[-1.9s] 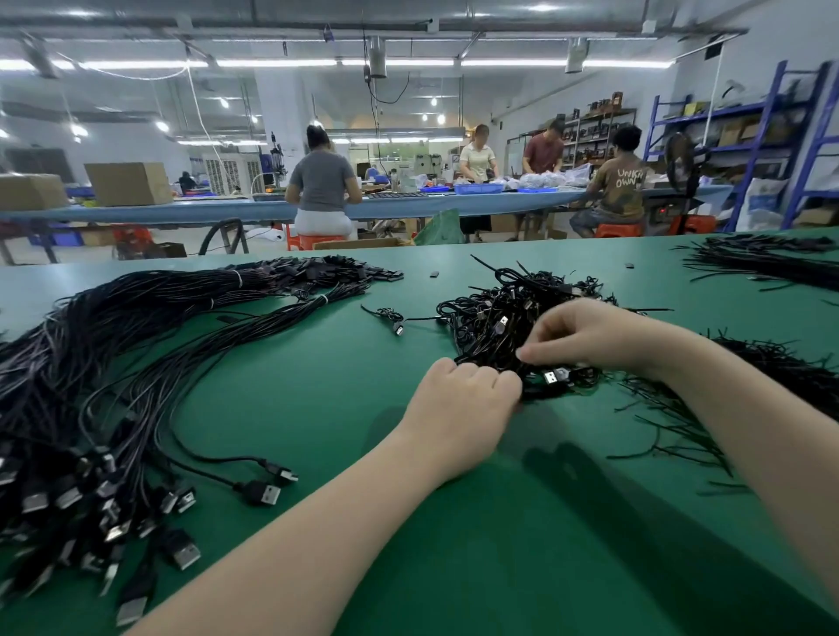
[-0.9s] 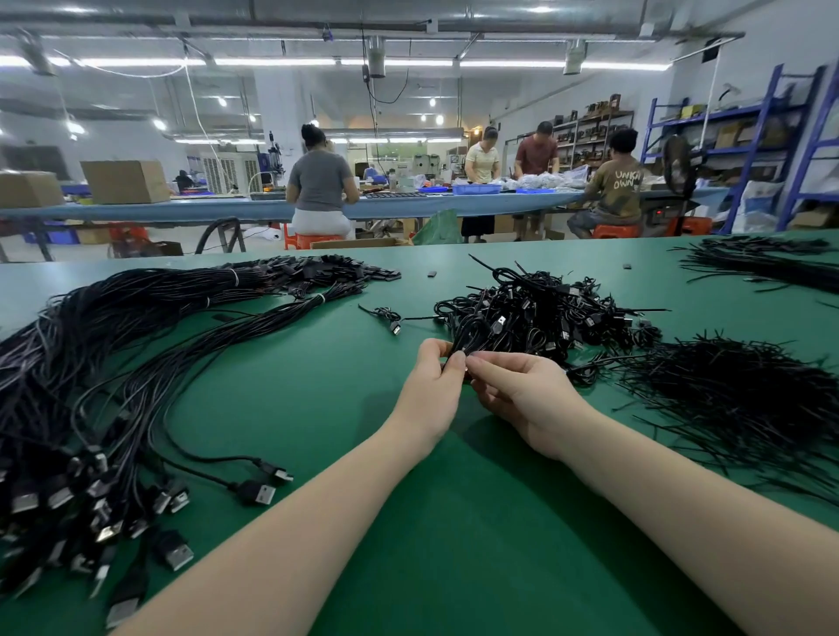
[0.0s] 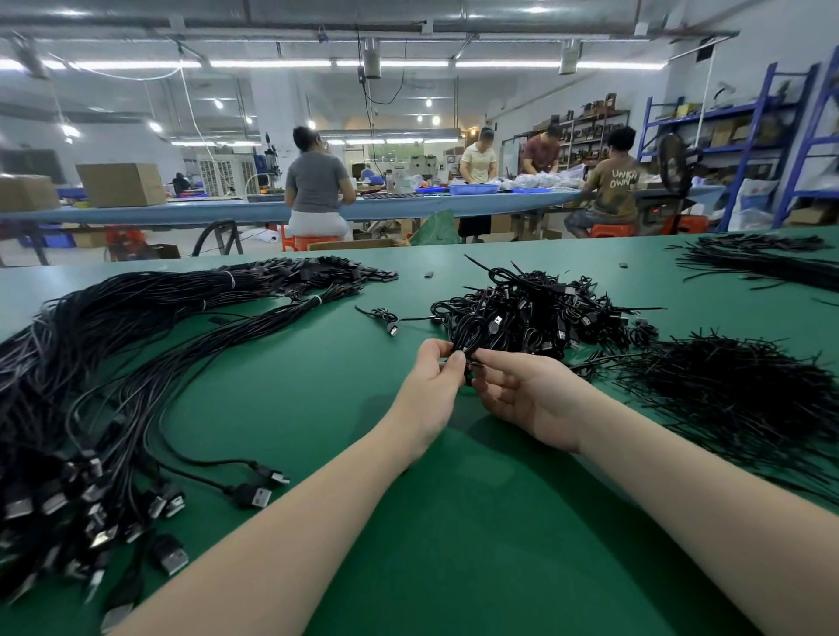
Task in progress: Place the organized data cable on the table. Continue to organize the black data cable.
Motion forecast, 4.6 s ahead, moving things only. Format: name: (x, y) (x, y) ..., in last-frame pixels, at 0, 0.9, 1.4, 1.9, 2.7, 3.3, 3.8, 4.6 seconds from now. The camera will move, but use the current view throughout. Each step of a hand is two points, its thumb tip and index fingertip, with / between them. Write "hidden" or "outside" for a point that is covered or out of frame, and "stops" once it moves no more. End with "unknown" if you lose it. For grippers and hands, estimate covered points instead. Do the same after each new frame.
black USB data cable: (468, 359) (477, 374) (472, 354) (464, 379) (461, 373) (467, 375) (462, 366) (491, 273)
left hand: (460, 348)/(464, 353) (476, 344)/(474, 382) (451, 329)/(489, 346) (449, 344)/(476, 349) (464, 348)/(468, 348) (459, 378)/(479, 346) (465, 346)/(463, 353) (458, 355)/(460, 352)
right hand: (470, 356)/(472, 359) (482, 354)/(482, 364) (490, 355)/(489, 359) (483, 364)/(481, 369) (485, 359)/(487, 364) (488, 358)/(481, 353) (486, 358)/(484, 362) (502, 263)/(500, 257)

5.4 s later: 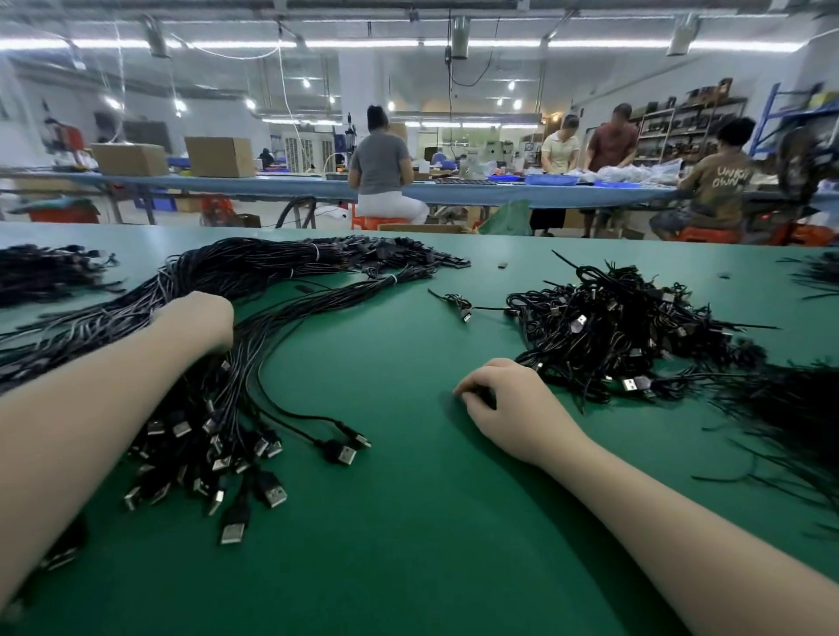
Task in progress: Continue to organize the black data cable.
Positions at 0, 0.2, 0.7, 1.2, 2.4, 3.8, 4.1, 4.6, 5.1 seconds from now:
black USB data cable: (220, 351) (197, 297) (282, 238) (304, 245) (504, 341) (436, 242) (461, 303) (473, 248) (501, 299)
left hand: (215, 336)/(209, 337) (191, 259)/(204, 268) (270, 179)/(275, 190) (365, 164)/(368, 175) (387, 176)/(427, 221) (417, 128)/(489, 154) (531, 264)/(525, 344) (491, 184)/(520, 207) (529, 245)/(542, 276)
right hand: (471, 391)/(454, 394) (471, 389)/(454, 392) (471, 390)/(454, 395) (467, 378)/(462, 336) (505, 334)/(505, 372) (464, 325)/(465, 361) (525, 290)/(531, 328) (479, 306)/(464, 335) (501, 311)/(501, 323)

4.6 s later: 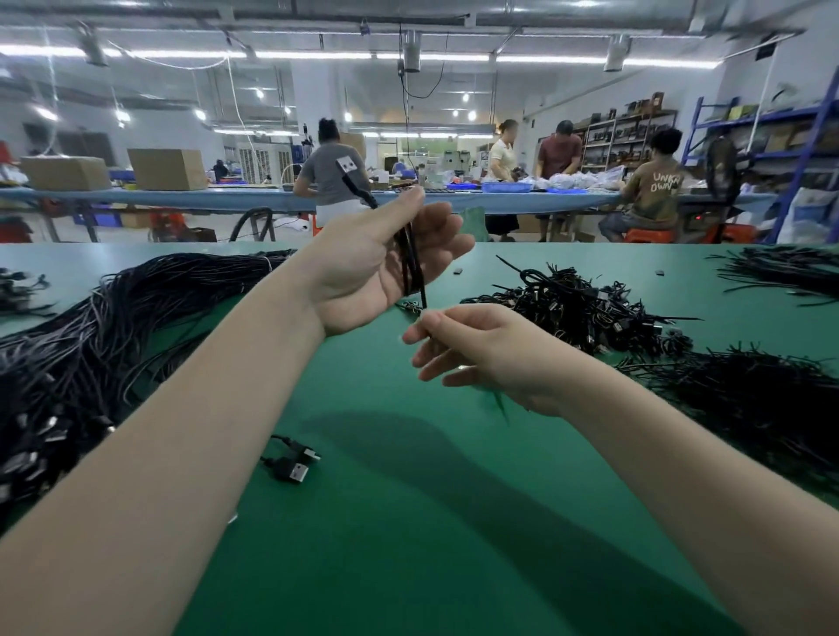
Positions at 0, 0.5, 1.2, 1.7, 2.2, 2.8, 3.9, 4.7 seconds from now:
black USB data cable: (408, 256) (439, 304) (442, 307) (442, 293) (477, 360) (469, 360) (452, 343) hidden
black twist tie: hidden hidden hidden hidden hidden hidden (640, 387) (440, 353)
left hand: (421, 194)/(449, 216) (462, 251)/(473, 281) (472, 267)/(480, 311) (464, 282)/(480, 315) (438, 365)/(468, 337) (463, 367)/(453, 379) (447, 355)/(446, 382) (446, 372)/(453, 358)
right hand: (418, 312)/(404, 342) (442, 316)/(441, 327) (440, 303)/(414, 324) (435, 319)/(431, 341) (481, 364)/(489, 376) (535, 342)/(519, 296) (628, 394)/(641, 398) (446, 352)/(435, 344)

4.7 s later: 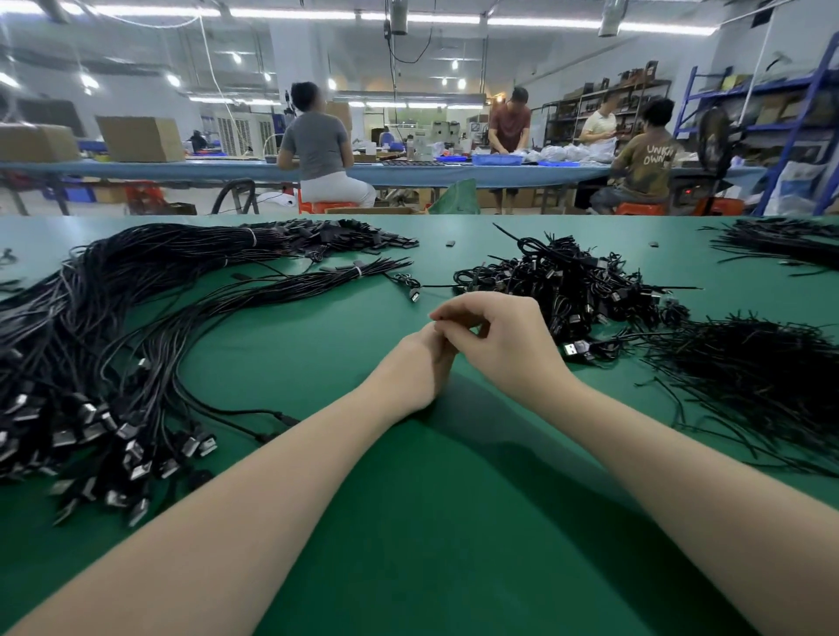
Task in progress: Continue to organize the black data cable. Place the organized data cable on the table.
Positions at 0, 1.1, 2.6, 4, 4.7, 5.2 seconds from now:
black USB data cable: hidden (446, 304) (463, 330) (455, 332) (463, 339) (470, 335)
black twist tie: (437, 324) (455, 327) (471, 324) (464, 331) (467, 334) (475, 323)
left hand: (441, 344)/(449, 331) (445, 313)/(453, 326) (451, 309)/(483, 318) (434, 310)/(449, 293) (452, 335)/(461, 304) (465, 311)/(465, 356)
right hand: (443, 323)/(431, 315) (454, 323)/(458, 331) (480, 329)/(484, 334) (479, 327)/(481, 329) (479, 325)/(475, 325) (489, 315)/(491, 322)

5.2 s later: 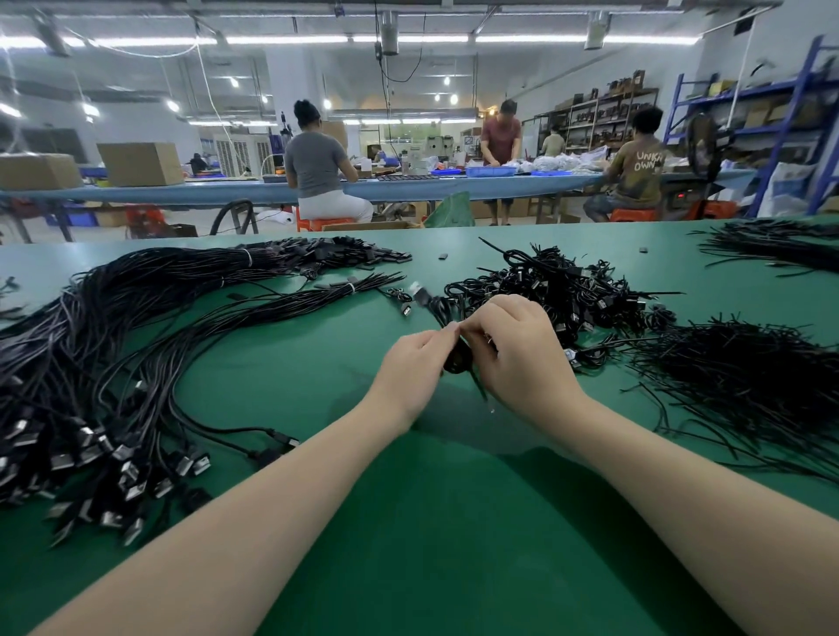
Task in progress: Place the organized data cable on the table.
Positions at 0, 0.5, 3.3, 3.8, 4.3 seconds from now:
left hand: (452, 323)/(453, 367) (412, 321)/(413, 301) unknown
right hand: (475, 326)/(477, 333) (471, 324)/(473, 330) (411, 375)/(406, 373) stops

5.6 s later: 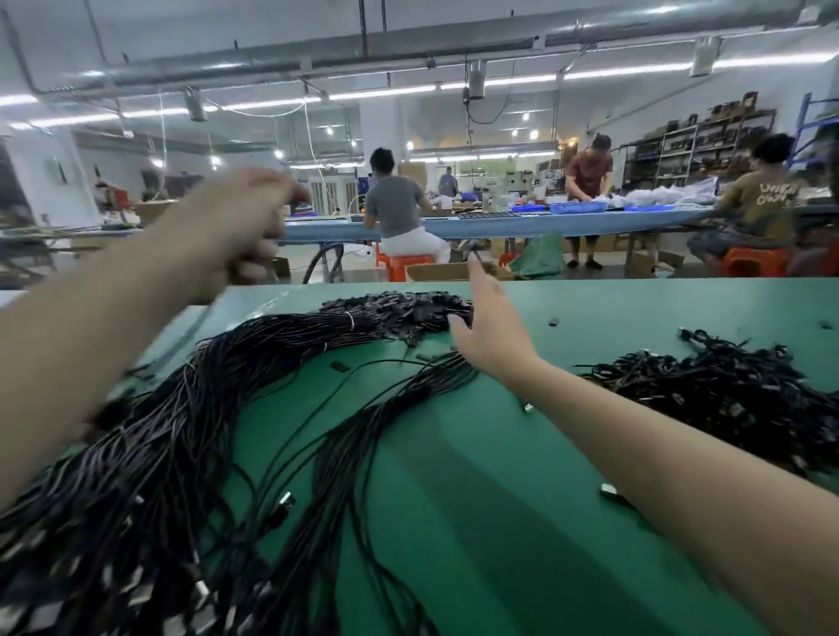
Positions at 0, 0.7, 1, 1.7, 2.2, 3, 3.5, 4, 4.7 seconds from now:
black USB data cable: (216, 299) (697, 403) (801, 441) (689, 551) (614, 402) (571, 356) (581, 405) (624, 462) (612, 499)
left hand: (288, 181)/(308, 191) (634, 449)/(640, 425) (604, 437)/(607, 427) (573, 293)/(650, 339) (632, 320)/(688, 393) (563, 228)/(623, 262) (574, 326)/(635, 364) (636, 384)/(668, 414) (605, 454)/(638, 479)
right hand: (450, 313)/(469, 250) (714, 387)/(738, 387) (738, 467)/(754, 462) (596, 426)/(587, 467) (657, 382)/(666, 451) (610, 483)/(638, 549) (629, 427)/(639, 472) (632, 421)/(627, 459) (593, 524)/(624, 529)

